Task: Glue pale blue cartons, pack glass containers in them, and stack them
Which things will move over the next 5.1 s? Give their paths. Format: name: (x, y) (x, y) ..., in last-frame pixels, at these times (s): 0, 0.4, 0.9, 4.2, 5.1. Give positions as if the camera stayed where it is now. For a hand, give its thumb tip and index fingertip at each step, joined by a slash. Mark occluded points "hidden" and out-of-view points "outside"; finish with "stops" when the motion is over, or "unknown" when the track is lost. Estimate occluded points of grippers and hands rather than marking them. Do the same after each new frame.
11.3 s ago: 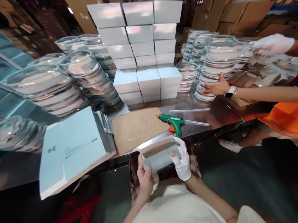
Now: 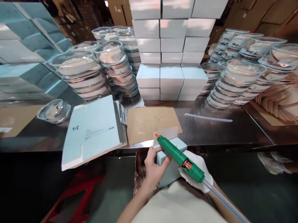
pale blue carton: (170, 162) (167, 160) (164, 164) (189, 134) (173, 163)
green hot glue gun: (181, 159) (196, 147) (182, 124) stops
left hand: (169, 154)/(165, 151) (163, 154)/(158, 151) (152, 152)/(149, 150) (104, 99)/(88, 84) (157, 143)/(157, 141)
right hand: (179, 164)/(182, 165) (190, 155)/(192, 154) (184, 125)/(186, 131) (186, 141)/(190, 132) (186, 149)/(185, 136)

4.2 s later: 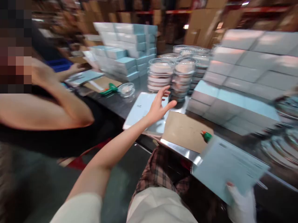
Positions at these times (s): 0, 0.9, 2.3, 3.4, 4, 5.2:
pale blue carton: (229, 170) (200, 186) (199, 176) (211, 87) stops
left hand: (177, 101)/(171, 87) (196, 157)/(193, 154) (185, 155)/(183, 149) unknown
right hand: (227, 174)/(231, 168) (230, 183)/(228, 169) (219, 196)/(221, 170) (227, 111)/(225, 108) outside (168, 212)/(167, 209)

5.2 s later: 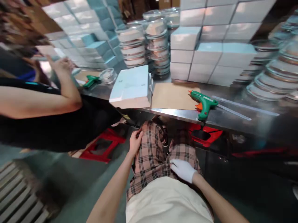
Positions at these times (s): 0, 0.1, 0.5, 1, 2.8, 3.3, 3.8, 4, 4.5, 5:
green hot glue gun: (204, 103) (204, 103) (204, 103) (204, 103) (204, 103) (204, 103) (204, 103) (203, 103) (210, 107) (211, 96)
brown cardboard sheet: (175, 97) (175, 97) (175, 97) (175, 97) (175, 97) (175, 97) (175, 97) (175, 97) (177, 104) (184, 107)
left hand: (142, 131)/(141, 131) (138, 133)/(139, 134) (145, 140)/(143, 146) (170, 147)/(170, 146) unknown
right hand: (171, 163)/(170, 162) (161, 149)/(161, 145) (155, 153)/(158, 152) (192, 146)/(188, 144) unknown

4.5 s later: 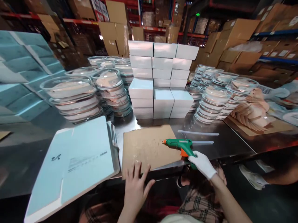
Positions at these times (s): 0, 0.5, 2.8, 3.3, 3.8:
green hot glue gun: (183, 148) (180, 139) stops
brown cardboard sheet: (150, 149) (157, 147) (156, 136) stops
pale blue carton: (72, 164) (72, 164) (138, 174) (150, 166) (165, 183)
left hand: (150, 176)/(151, 164) (155, 171)/(156, 162) (124, 217)/(108, 191) (140, 201)/(125, 180) (152, 198)/(150, 182)
right hand: (189, 156)/(189, 157) (197, 143)/(197, 147) (161, 161)/(153, 158) (162, 153)/(155, 152) (179, 178)/(170, 163)

